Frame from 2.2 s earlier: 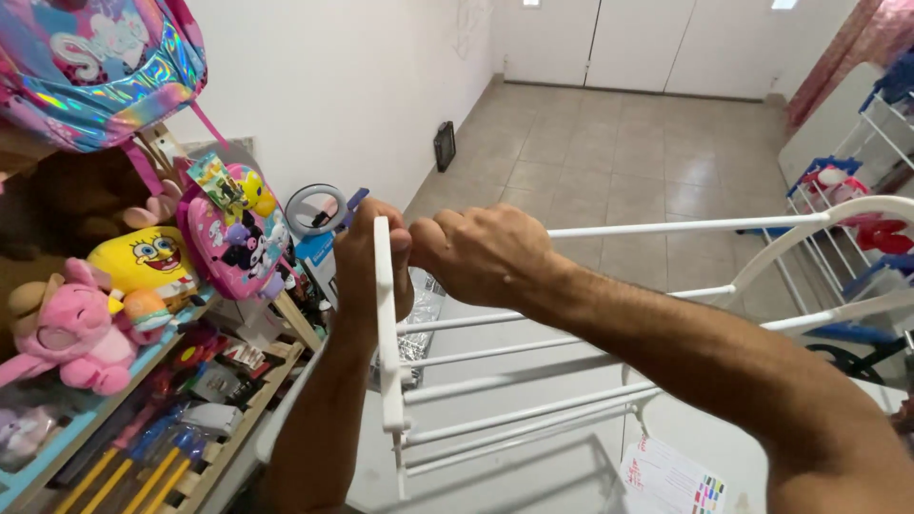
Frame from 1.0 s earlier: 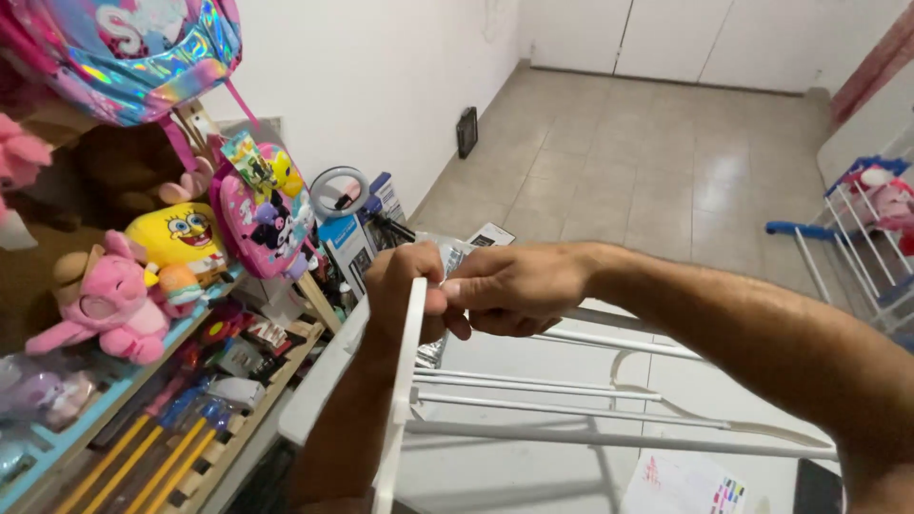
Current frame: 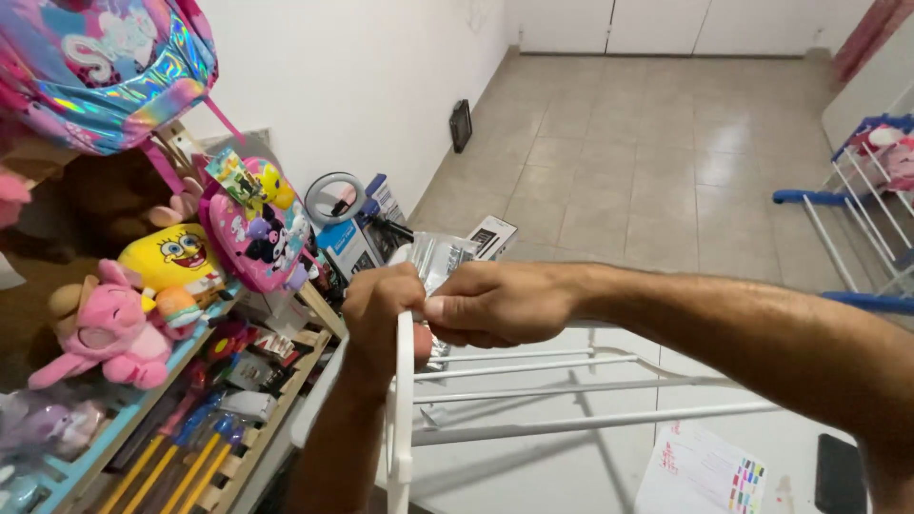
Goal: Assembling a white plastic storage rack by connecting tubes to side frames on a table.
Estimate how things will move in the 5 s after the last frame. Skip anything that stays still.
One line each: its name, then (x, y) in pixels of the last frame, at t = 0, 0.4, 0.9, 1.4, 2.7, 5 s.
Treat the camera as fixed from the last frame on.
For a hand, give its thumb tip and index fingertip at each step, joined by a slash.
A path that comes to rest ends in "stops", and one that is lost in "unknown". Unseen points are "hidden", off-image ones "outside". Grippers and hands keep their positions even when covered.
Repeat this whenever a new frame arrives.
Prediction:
white rack frame with tubes: (571, 378) (573, 354) (571, 308) (566, 335) (567, 362) (602, 308)
white wavy plastic side frame: (401, 414) (389, 399) (336, 318) (401, 389) (485, 452) hidden
clear plastic bag of rack parts: (440, 286) (440, 286) (440, 286) (440, 286) (440, 286) (408, 285)
left hand: (430, 351)/(418, 311) (402, 313)/(392, 283) (339, 230)/(355, 245) (398, 297)/(402, 289) (466, 418)/(448, 403) (415, 335)/(380, 320)
right hand: (425, 302)/(455, 346) (407, 291)/(439, 285) (407, 254)/(423, 229) (754, 427)/(758, 416) (785, 466)/(783, 465) (643, 360)/(637, 375)

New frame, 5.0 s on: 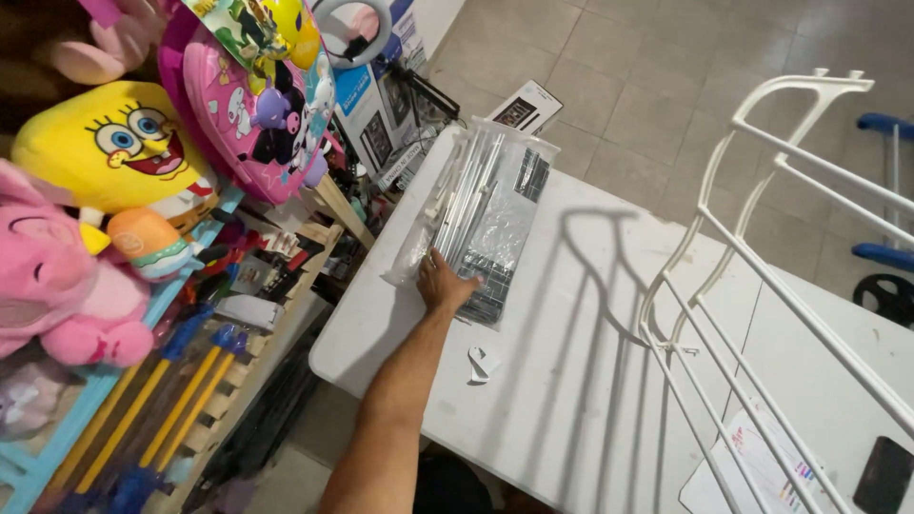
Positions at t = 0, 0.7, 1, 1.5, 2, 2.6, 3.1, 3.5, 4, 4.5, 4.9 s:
white rack frame with tubes: (778, 328) (779, 339) hidden hidden hidden (832, 366) (913, 496) outside outside outside outside
clear plastic bag of rack parts: (483, 217) (481, 191) (462, 207) (452, 217) stops
small white plastic hooks: (481, 366) (481, 366) (481, 366) (467, 355) (403, 327) (394, 329) stops
left hand: (483, 284)/(436, 252) (445, 242)/(431, 228) (418, 257)/(400, 229) (477, 385)/(486, 377) (391, 329)/(399, 328) (526, 396)/(550, 384) outside outside outside outside outside
right hand: (839, 428)/(810, 432) (904, 499)/(867, 500) unknown

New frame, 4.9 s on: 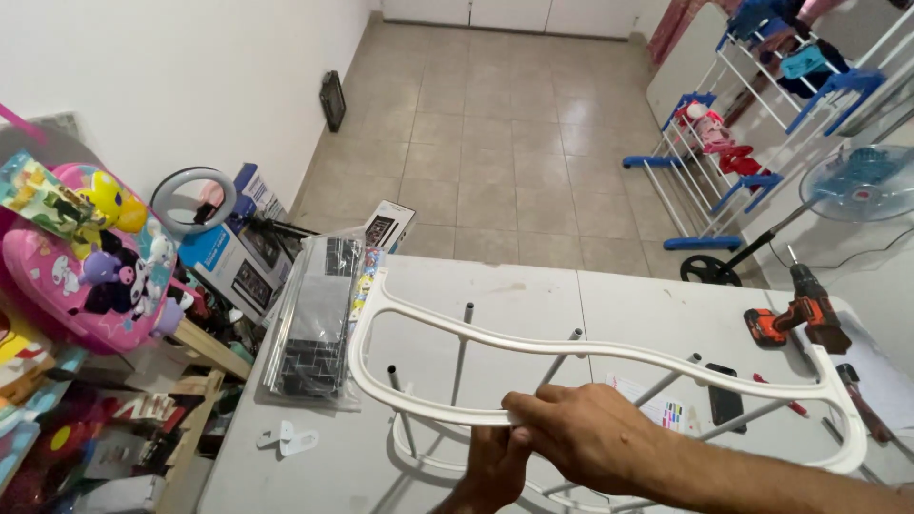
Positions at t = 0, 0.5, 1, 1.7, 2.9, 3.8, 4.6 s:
white rack frame with tubes: (521, 421) (520, 380) (514, 382) (491, 395) (477, 408) (479, 388) (490, 366)
white wavy plastic side frame: (600, 383) (546, 326) (542, 343) (530, 343) (502, 412) (560, 367) (509, 323)
left hand: (524, 430)/(530, 434) (474, 350)/(466, 337) (568, 399)/(572, 420) (553, 407)/(548, 430) (582, 496)/(574, 493) (595, 442)/(597, 436) (566, 375)/(556, 382)
right hand: (519, 435)/(524, 420) (617, 412)/(625, 398) (561, 411)/(568, 381) (546, 412)/(549, 377) (578, 489)/(556, 441) (581, 443)/(579, 398) (630, 455)/(608, 389)

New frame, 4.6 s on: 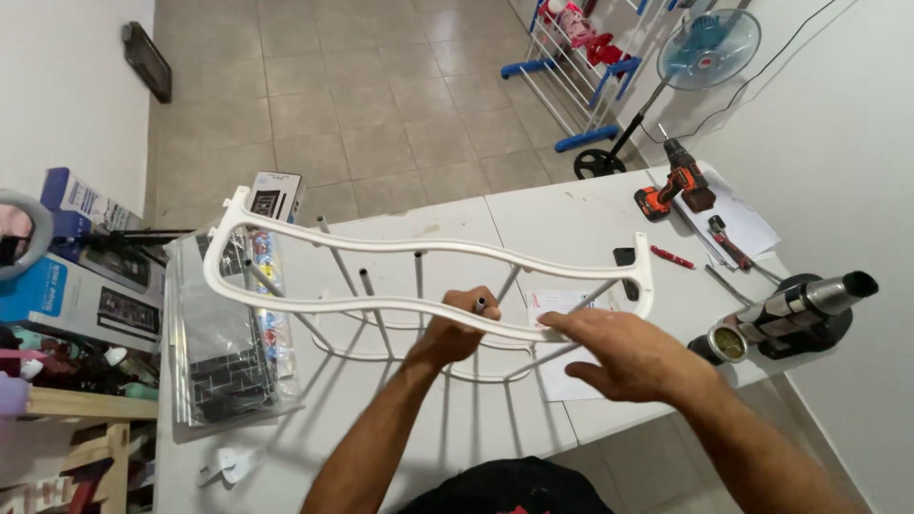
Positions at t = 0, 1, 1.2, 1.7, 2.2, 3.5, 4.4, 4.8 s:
white rack frame with tubes: (421, 328) (403, 343) (401, 347) (398, 353) (393, 355) (400, 343) (394, 335) (400, 323)
white wavy plastic side frame: (428, 278) (408, 292) (405, 296) (405, 302) (371, 339) (379, 339) (413, 298) (640, 199)
left hand: (498, 311)/(490, 321) (538, 382)/(548, 393) (531, 382)/(541, 393) (520, 381)/(530, 393) (516, 377)/(524, 391) (512, 380)/(515, 397) (521, 378)/(512, 398) (511, 381)/(513, 364)
right hand: (572, 366)/(540, 313) (521, 390)/(528, 368) (520, 389)/(523, 369) (510, 401)/(526, 385) (522, 414)/(518, 394) (524, 417)/(530, 398) (578, 393)/(620, 386) (711, 320)/(695, 334)

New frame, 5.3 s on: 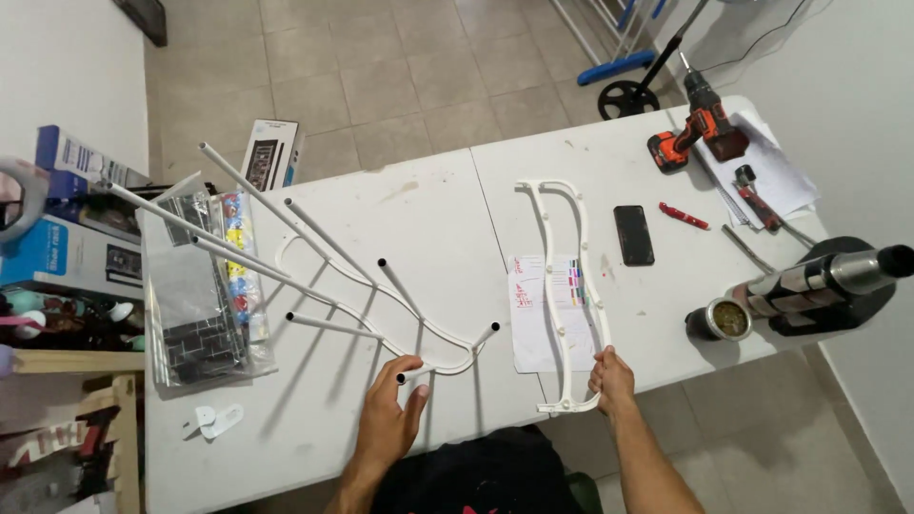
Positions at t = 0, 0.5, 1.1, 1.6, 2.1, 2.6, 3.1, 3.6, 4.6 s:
white rack frame with tubes: (357, 300) (367, 296) (342, 301) (370, 282) (389, 281) (398, 339) (376, 353) (353, 357) (304, 377)
white wavy plastic side frame: (567, 297) (559, 279) stops
white rack tube: (486, 337) (486, 337) (481, 328) (494, 339) (472, 351) (473, 259) (410, 344) (419, 369) (378, 302)
white rack tube: (414, 374) (405, 377) (405, 377) (417, 322) (405, 259) (372, 267) (340, 306) (303, 347) (186, 313)
left hand: (423, 383)/(422, 362) (438, 392)/(423, 364) (409, 415)/(388, 396) (373, 373)/(380, 375) (256, 404)/(278, 366) (207, 404)/(224, 324) (280, 454)/(274, 394) outside/(304, 428) outside/(180, 471)
right hand: (610, 342)/(598, 356) (588, 335)/(609, 326) (459, 327)/(465, 346) (486, 328)/(494, 358) (499, 316)/(494, 319) (522, 214)/(518, 225) (368, 370)/(384, 343) (312, 471)/(352, 450) (279, 411)/(310, 378)

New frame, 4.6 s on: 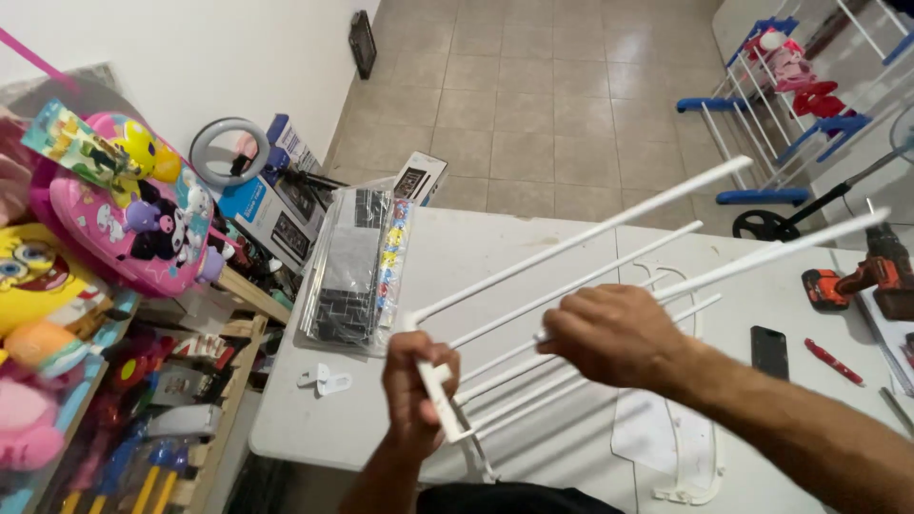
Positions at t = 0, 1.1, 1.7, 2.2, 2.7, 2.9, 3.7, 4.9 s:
white rack frame with tubes: (550, 336) (556, 318) (535, 326) (537, 347) (561, 354) (558, 369) (568, 366) (527, 346)
white rack tube: (714, 276) (673, 389) (694, 345) stops
white rack tube: (583, 238) (537, 251) (540, 249) (559, 282) (585, 313) (588, 293) (616, 304) (758, 336)
left hand: (445, 421)/(447, 369) (491, 419)/(470, 366) (493, 402)/(445, 357) (438, 386)/(420, 352) (447, 399)/(427, 389) (440, 389)/(424, 380) (486, 390)/(452, 368) (396, 338)/(388, 384)
right hand: (532, 352)/(557, 337) (673, 479)/(668, 472) (618, 344)/(619, 333) (479, 330)/(491, 323) (454, 386)/(484, 370) (448, 369)/(478, 343) (490, 367)/(513, 347) (829, 406)/(826, 403)

